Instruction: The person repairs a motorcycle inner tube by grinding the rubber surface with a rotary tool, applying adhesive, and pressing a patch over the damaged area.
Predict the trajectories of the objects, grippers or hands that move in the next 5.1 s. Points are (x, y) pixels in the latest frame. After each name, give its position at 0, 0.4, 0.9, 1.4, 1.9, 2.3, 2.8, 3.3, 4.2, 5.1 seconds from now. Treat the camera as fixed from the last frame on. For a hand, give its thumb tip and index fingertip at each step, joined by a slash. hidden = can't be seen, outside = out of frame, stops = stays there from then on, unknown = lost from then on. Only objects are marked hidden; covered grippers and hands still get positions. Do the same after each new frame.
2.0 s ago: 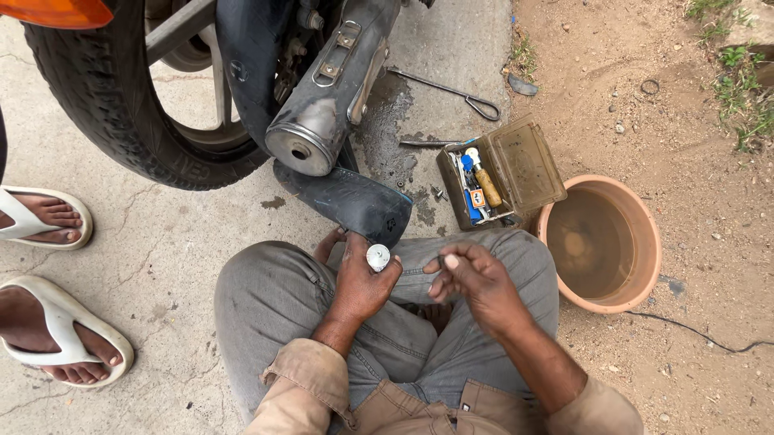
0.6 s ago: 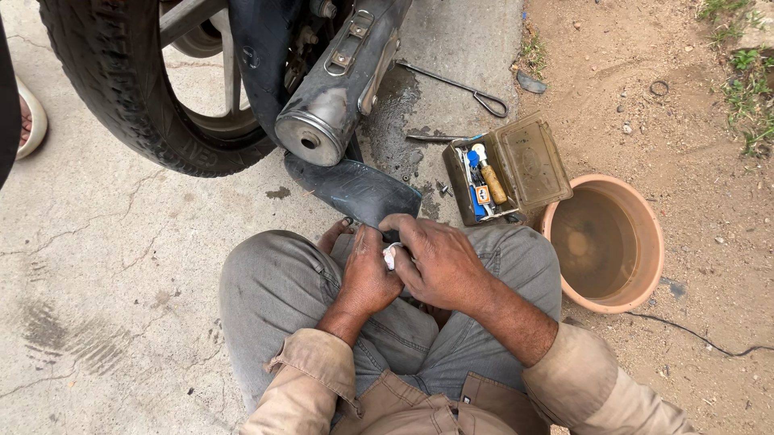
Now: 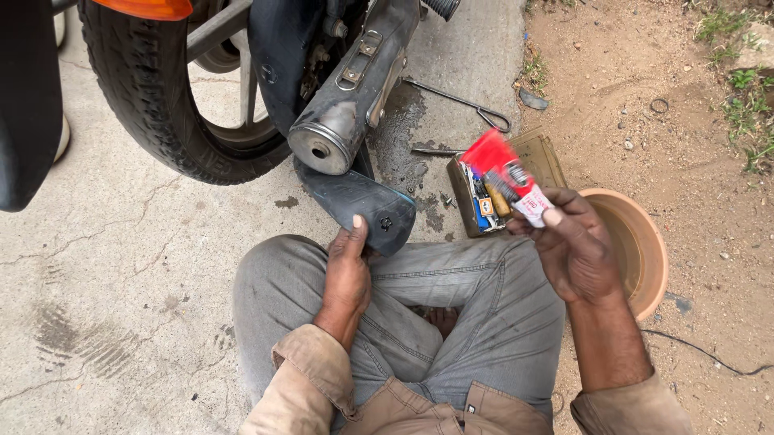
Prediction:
red and white adhesive tube: (508, 178) (469, 218) (431, 208) (423, 207) (424, 205) (434, 202) (431, 211) (438, 195) (439, 206) (438, 193)
left hand: (361, 219)/(376, 213) (347, 211)/(373, 208) (368, 216)/(383, 220) (365, 218)/(383, 224) (366, 220)/(385, 223) (364, 223)/(383, 230) stops
right hand: (531, 219)/(522, 202) (434, 226)/(440, 205) (405, 219)/(409, 200) (403, 218)/(409, 203) (403, 218)/(409, 208) (404, 219)/(411, 212) (403, 229)/(413, 215) (406, 217)/(421, 212) (413, 222)/(428, 224) (403, 220)/(419, 214)

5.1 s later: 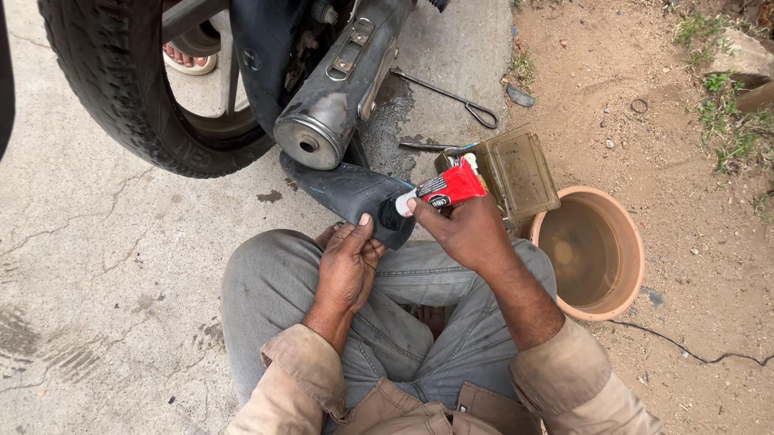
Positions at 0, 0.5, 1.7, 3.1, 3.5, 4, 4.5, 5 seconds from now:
red and white adhesive tube: (443, 190) (463, 201) (467, 193) stops
black rubber inner tube: (353, 195) (365, 195) (377, 207) (363, 195) stops
left hand: (362, 218)/(379, 227) (366, 218)/(370, 232) (363, 239)/(372, 234) (416, 259)/(399, 242) (419, 264)/(402, 235) (417, 263)/(398, 243) stops
right hand: (404, 216)/(418, 210) (424, 223)/(444, 225) (472, 174)/(465, 163) (441, 260)/(431, 246) (437, 257)/(427, 247) (436, 257)/(428, 248) (432, 258)/(426, 250) (426, 260)/(422, 261)

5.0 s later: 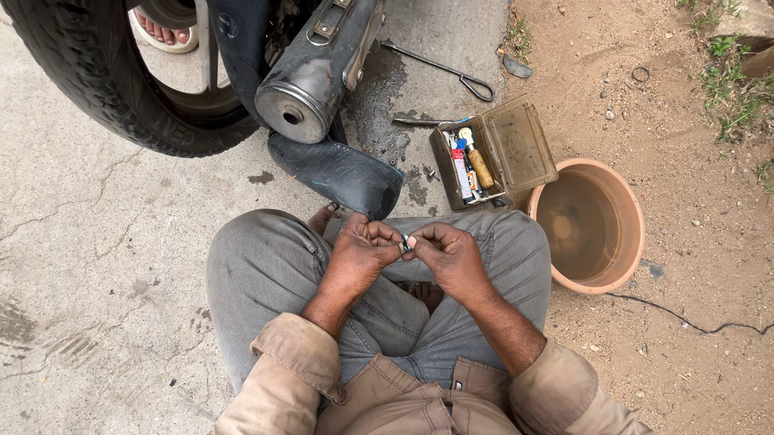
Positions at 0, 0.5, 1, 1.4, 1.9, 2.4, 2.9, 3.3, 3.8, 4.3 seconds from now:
round black rubber patch: (404, 245) (403, 238) (408, 240) (422, 240) (414, 247) (409, 238) (415, 238) (408, 238) (412, 228) (406, 234)
blue patch backing piece: hidden hidden hidden (426, 240) (417, 247) (411, 238) (419, 236) (411, 238) (415, 228) hidden
left hand: (399, 246)/(385, 223) (390, 245)/(377, 223) (396, 246)/(387, 213) (393, 241)/(383, 210) (403, 243)/(385, 219) (402, 235)/(385, 223) (401, 235)/(383, 225) (398, 231)/(381, 220) stops
right hand: (415, 240)/(411, 241) (600, 168)/(600, 157) (426, 235)/(418, 230) (434, 241)/(426, 232) (420, 247)/(417, 236) (421, 231)/(413, 236) (423, 231)/(418, 232) (417, 232)/(410, 230) (423, 230)/(423, 221) (414, 236)/(414, 227)

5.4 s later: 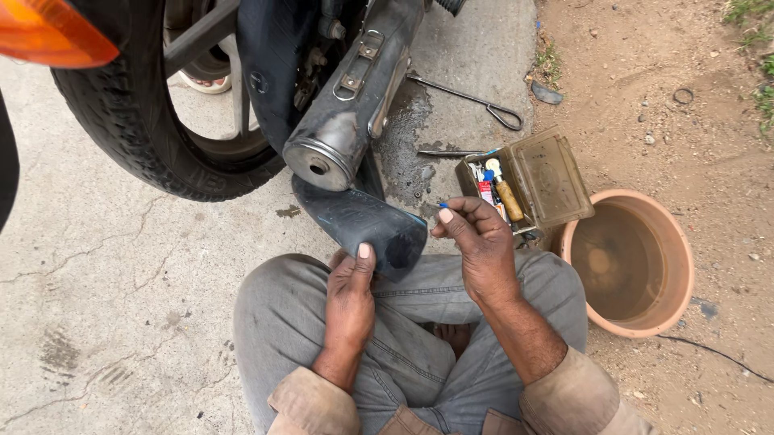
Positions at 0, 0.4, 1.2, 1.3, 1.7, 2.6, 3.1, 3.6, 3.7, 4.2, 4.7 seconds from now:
black rubber inner tube: (365, 225) (357, 219) (361, 212) (364, 214) (366, 210) (364, 215) (363, 216) (360, 218) (360, 218) (359, 224) (343, 224)
round black rubber patch: (438, 207) (398, 175) (403, 172) (409, 172) (422, 231) (403, 251) (395, 253) (399, 253) (398, 253) (397, 256) (379, 245)
blue patch backing piece: (444, 205) (413, 188) (422, 196) (429, 196) (441, 247) (420, 258) (410, 270) (417, 255) (416, 254) (433, 242) hidden
left hand: (363, 248)/(379, 245) (358, 240)/(372, 225) (351, 232)/(372, 221) (352, 232)/(374, 222) (358, 233)/(382, 228) (361, 238)/(388, 233) (357, 240)/(385, 235) (357, 240)/(385, 237) (357, 241)/(385, 236) (372, 246)/(383, 234) (362, 240)/(360, 231)
right hand: (446, 215)/(446, 204) (407, 183)/(413, 178) (409, 181)/(415, 176) (417, 181)/(421, 175) (437, 232)/(434, 224) (413, 255)/(416, 252) (401, 266)/(407, 256) (426, 245)/(426, 242) (426, 245)/(427, 242) (429, 245)/(434, 242) (388, 252)/(391, 219)

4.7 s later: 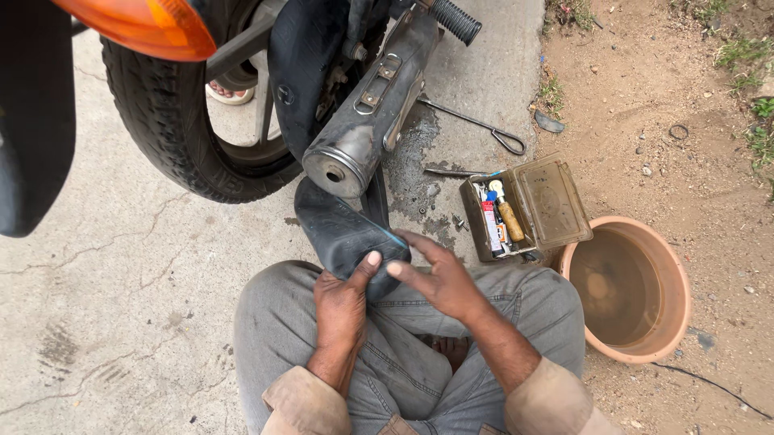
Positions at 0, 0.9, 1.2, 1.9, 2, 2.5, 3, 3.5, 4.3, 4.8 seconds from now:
black rubber inner tube: (351, 239) (357, 161) (367, 167) (346, 154) (347, 162) (345, 159) (347, 175) (341, 168) stops
round black rubber patch: (385, 261) (375, 176) (380, 182) (366, 170) (365, 176) (362, 169) (367, 181) (361, 173) (367, 176) (353, 172)
metal rod with loop handle: (473, 121) (473, 121) (473, 121) (480, 143) (494, 141) (578, 81) (583, 158) (554, 204) (519, 182) (566, 200)
left hand: (369, 256)/(367, 247) (371, 154)/(311, 141) (375, 158)/(319, 148) (355, 147)/(306, 141) (353, 152)/(307, 155) (341, 142)/(281, 150) (376, 205)/(350, 163) (368, 210)/(342, 150) (354, 182)/(340, 203) (343, 175)/(335, 199)
right hand: (393, 268)/(397, 237) (410, 159)/(409, 167) (488, 163)/(486, 159) (497, 159)/(503, 153) (506, 154)/(511, 150) (535, 147)/(536, 150) (479, 141)/(456, 134) (442, 158)/(415, 163) (410, 160)/(391, 173) (417, 160)/(399, 170)

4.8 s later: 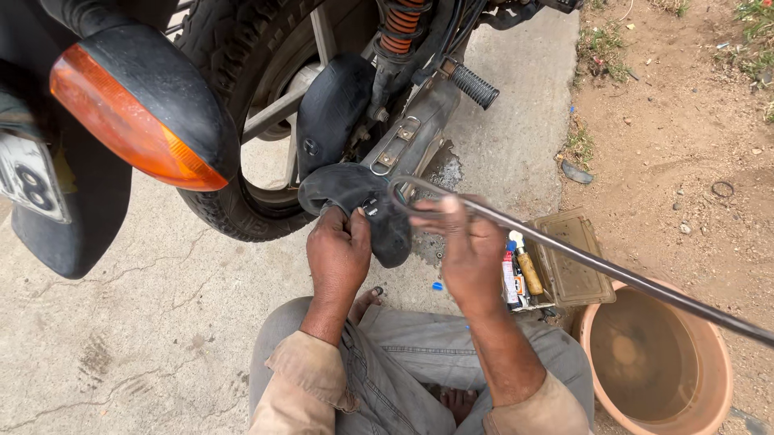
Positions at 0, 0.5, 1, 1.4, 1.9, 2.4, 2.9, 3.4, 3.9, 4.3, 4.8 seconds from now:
metal rod with loop handle: (587, 259) (578, 265) (573, 233) (546, 238) (578, 253) (583, 237) (579, 232) (554, 197) (531, 217) (582, 260) (587, 258)
right hand: (432, 205)/(414, 211) (437, 209)/(421, 212) (418, 202)/(406, 209) (416, 202)/(408, 212) (423, 202)/(411, 210) (435, 192)/(420, 199) (425, 196)/(414, 200) (410, 193)/(399, 211) (398, 204)/(390, 212) (429, 199)/(416, 205) (435, 198)/(421, 203)

